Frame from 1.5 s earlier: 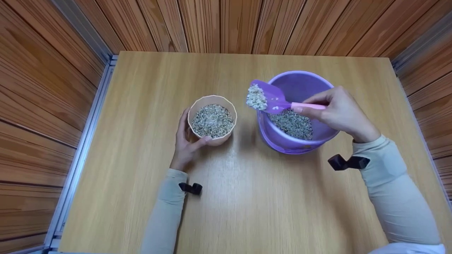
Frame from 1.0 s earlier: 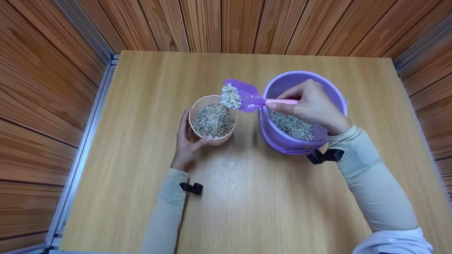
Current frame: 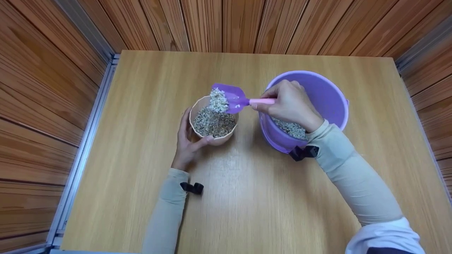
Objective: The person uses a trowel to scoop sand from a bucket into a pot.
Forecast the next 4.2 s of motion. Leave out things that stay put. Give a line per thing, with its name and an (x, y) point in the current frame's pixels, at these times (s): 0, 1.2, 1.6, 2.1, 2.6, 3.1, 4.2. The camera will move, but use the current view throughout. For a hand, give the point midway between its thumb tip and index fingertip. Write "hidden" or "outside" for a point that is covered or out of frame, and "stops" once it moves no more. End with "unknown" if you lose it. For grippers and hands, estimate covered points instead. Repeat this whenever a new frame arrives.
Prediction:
purple trowel with pink handle: (239, 101) (240, 102) (240, 101) (241, 101) (239, 101) (237, 99) (257, 100)
right hand: (257, 105) (259, 105) (259, 104) (260, 104) (261, 103) (258, 101) (279, 106)

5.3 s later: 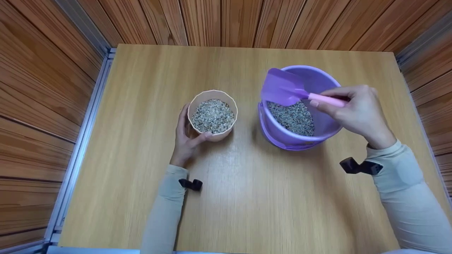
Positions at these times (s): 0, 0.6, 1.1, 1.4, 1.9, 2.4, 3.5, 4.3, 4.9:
purple trowel with pink handle: (292, 91) (310, 90) (316, 94) (311, 99) (302, 105) (301, 110) (291, 114) (297, 108) (306, 102)
right hand: (317, 102) (336, 101) (337, 102) (332, 104) (324, 109) (319, 112) (305, 119) (315, 114) (326, 110)

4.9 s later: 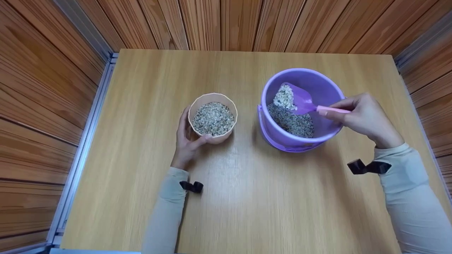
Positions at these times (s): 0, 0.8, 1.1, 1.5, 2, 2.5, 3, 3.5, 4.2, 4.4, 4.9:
purple trowel with pink handle: (305, 104) (312, 97) (309, 97) (294, 97) (270, 100) (252, 100) (244, 100) (244, 98) (241, 94) (240, 94) (236, 92)
right hand: (324, 112) (334, 108) (332, 106) (317, 105) (293, 108) (273, 106) (263, 105) (262, 101) (259, 98) (259, 98) (257, 95)

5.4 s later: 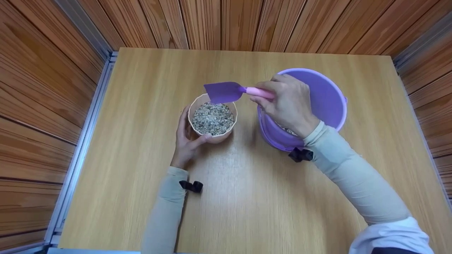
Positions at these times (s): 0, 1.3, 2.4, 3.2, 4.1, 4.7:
purple trowel with pink handle: (233, 91) (269, 92) (305, 104) (302, 115) (301, 121) (301, 122)
right hand: (256, 93) (294, 101) (327, 112) (320, 118) (318, 124) (317, 120)

